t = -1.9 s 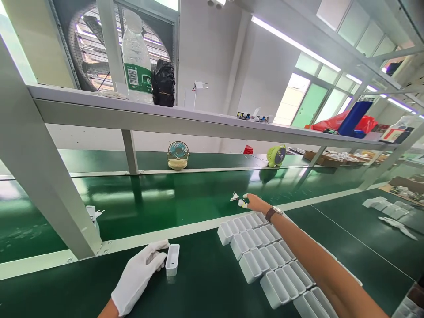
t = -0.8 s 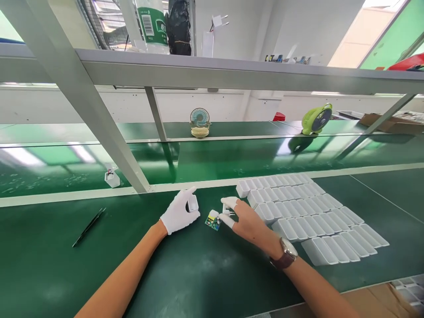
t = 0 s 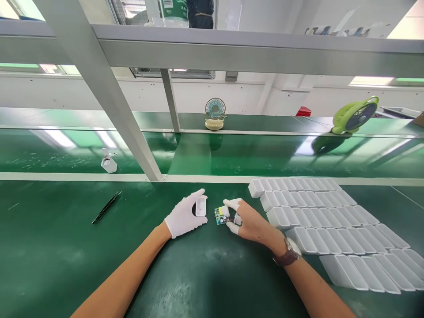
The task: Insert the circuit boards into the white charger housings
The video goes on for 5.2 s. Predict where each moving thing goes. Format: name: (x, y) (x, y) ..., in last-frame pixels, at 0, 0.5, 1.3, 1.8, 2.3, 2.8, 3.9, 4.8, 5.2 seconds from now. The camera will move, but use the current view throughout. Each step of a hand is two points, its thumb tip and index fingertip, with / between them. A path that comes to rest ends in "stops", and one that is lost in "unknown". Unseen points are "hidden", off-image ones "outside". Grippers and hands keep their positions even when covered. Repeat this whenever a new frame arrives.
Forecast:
white charger housing: (201, 206) (206, 216) (207, 218) (208, 219) (209, 220) (210, 215) (207, 213) (202, 217) (206, 217)
circuit board with white plug cap: (223, 215) (218, 214) (218, 215) (217, 216) (217, 218) (211, 215) (203, 207) stops
left hand: (203, 218)/(203, 190) (210, 223)/(212, 208) (210, 222)/(215, 210) (209, 221)/(215, 209) (213, 225)/(217, 215) (210, 222)/(213, 222) (210, 215)/(208, 201) (205, 214)/(207, 199) (204, 215)/(205, 198)
right hand: (232, 221)/(224, 202) (230, 225)/(224, 206) (229, 226)/(222, 206) (228, 226)/(221, 207) (224, 229)/(217, 208) (224, 232)/(223, 205) (219, 221)/(209, 213) (215, 223)/(202, 215) (211, 221)/(205, 207)

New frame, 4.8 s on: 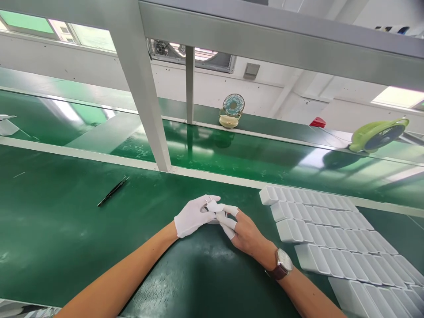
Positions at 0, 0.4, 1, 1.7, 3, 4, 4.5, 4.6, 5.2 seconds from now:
white charger housing: (213, 218) (217, 218) (217, 218) (218, 214) (223, 215) stops
circuit board with white plug cap: (214, 208) (214, 208) (215, 207) (216, 207) (222, 205) (221, 206) (224, 223) (223, 226) (225, 227)
left hand: (218, 216)/(219, 200) (216, 216)/(217, 198) (216, 213)/(218, 199) (214, 213)/(218, 205) (203, 199)/(209, 193) (211, 218)/(216, 194) (211, 221)/(214, 196) stops
right hand: (225, 226)/(214, 217) (222, 224)/(218, 208) (223, 225)/(216, 213) (229, 225)/(229, 236) (228, 220)/(219, 207) (226, 224)/(226, 211) (227, 227)/(227, 210) (229, 229)/(229, 212) (232, 230)/(234, 218)

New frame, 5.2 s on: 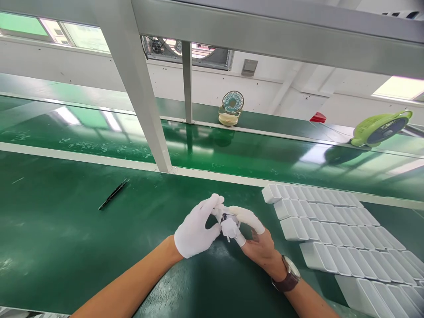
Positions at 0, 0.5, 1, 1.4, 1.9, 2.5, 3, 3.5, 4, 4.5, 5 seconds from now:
circuit board with white plug cap: (229, 226) (233, 226) (237, 226) (236, 227) (236, 228) (232, 227) (232, 229) (234, 209) (235, 208) (235, 207) (225, 211)
left hand: (215, 222)/(217, 197) (216, 223)/(220, 200) (224, 221)/(225, 226) (223, 223)/(225, 224) (222, 223)/(227, 221) (218, 222)/(228, 217) (219, 223)/(229, 217) (226, 232)/(226, 204) (227, 234)/(224, 205) (221, 224)/(221, 198) (208, 214)/(214, 194)
right hand: (235, 230)/(237, 217) (236, 230)/(239, 220) (238, 230)/(242, 221) (239, 232)/(243, 220) (242, 233)/(246, 222) (239, 235)/(243, 222) (238, 236)/(243, 225) (235, 215)/(225, 212) (233, 216)/(221, 216) (233, 221)/(234, 207) (241, 221)/(237, 201)

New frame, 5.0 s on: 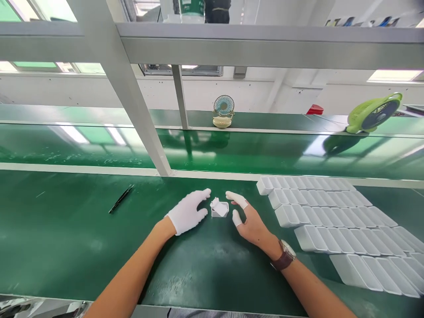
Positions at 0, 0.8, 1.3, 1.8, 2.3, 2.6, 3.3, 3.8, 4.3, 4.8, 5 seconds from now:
white charger housing: (220, 211) (220, 211) (220, 211) (218, 197) (205, 207) (210, 212) (206, 214) (206, 216) (204, 217) (205, 214) (207, 209)
circuit board with white plug cap: (218, 205) (218, 205) (218, 205) (212, 185) (202, 192) (209, 197) hidden hidden hidden hidden (196, 196)
black tweezers: (121, 199) (172, 221) (230, 220) (273, 196) (242, 221) (237, 230) (232, 239) (230, 238) (228, 237) (227, 232) (239, 224)
left hand: (204, 209)/(209, 191) (171, 219)/(170, 221) (202, 210)/(201, 195) (212, 192)/(217, 190) (206, 196)/(210, 199) (209, 198)/(218, 203) (203, 197)/(210, 211) (203, 199)/(209, 213) (203, 199)/(211, 215) (201, 196)/(209, 207) (198, 192)/(208, 201)
right hand: (235, 212)/(229, 194) (230, 245)/(224, 231) (233, 229)/(223, 213) (254, 200)/(251, 191) (229, 232)/(227, 219) (224, 244)/(223, 227) (223, 240)/(216, 228) (223, 239)/(214, 229) (220, 241)/(211, 229) (220, 235)/(213, 225) (228, 230)/(226, 216)

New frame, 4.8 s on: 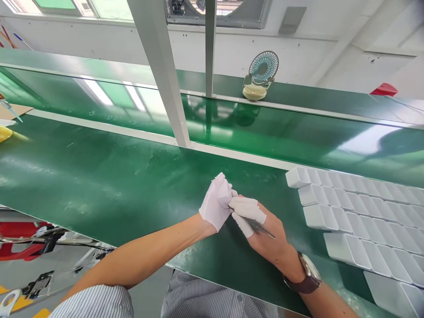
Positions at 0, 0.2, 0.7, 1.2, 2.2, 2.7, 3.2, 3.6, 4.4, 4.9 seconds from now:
white charger housing: (224, 195) (228, 191) (225, 189) (227, 195) (227, 197) (227, 197) (226, 200) (225, 204) (223, 193) (218, 188)
circuit board with white plug cap: hidden (218, 174) (219, 174) (221, 177) (221, 179) (221, 180) (220, 181) (220, 185) hidden hidden
black tweezers: (254, 223) (273, 220) (277, 220) (258, 227) (257, 228) (258, 228) (257, 228) (255, 228) (264, 228) (267, 225)
left hand: (222, 175)/(230, 189) (221, 170)/(231, 182) (223, 172)/(233, 182) (228, 175)/(233, 184) (231, 180)/(233, 186) (231, 179)/(233, 186) (234, 184)/(232, 188) (234, 191)/(228, 191) (221, 174)/(229, 182) (219, 174)/(230, 182)
right hand: (240, 221)/(236, 211) (253, 219)/(256, 206) (259, 220)/(261, 207) (246, 224)/(244, 217) (246, 225)/(244, 217) (246, 224)/(244, 217) (246, 224)/(242, 218) (245, 226)/(239, 220) (248, 223)/(249, 215) (252, 222)/(257, 216)

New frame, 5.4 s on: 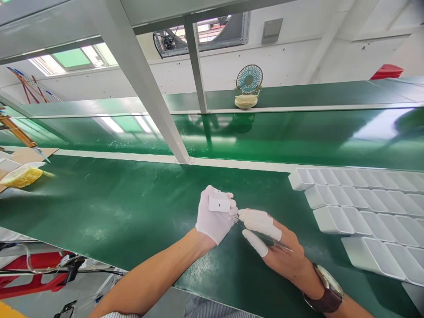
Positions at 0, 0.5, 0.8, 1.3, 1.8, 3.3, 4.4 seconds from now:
white charger housing: (219, 203) (228, 208) (229, 209) (229, 210) (229, 213) (227, 201) (240, 212)
circuit board with white plug cap: hidden hidden hidden hidden (219, 195) (214, 185) (233, 202)
black tweezers: (264, 235) (264, 236) (264, 236) (263, 238) (257, 239) (269, 234) (269, 263)
left hand: (216, 187)/(230, 196) (222, 191)/(237, 202) (225, 193)/(237, 203) (225, 191)/(236, 203) (226, 195)/(230, 202) (222, 182)/(230, 189) (249, 234)/(252, 236)
right hand: (251, 234)/(249, 228) (252, 232)/(247, 225) (253, 233)/(246, 226) (251, 233)/(246, 227) (246, 235)/(237, 230) (256, 232)/(255, 226) (255, 252)/(249, 238)

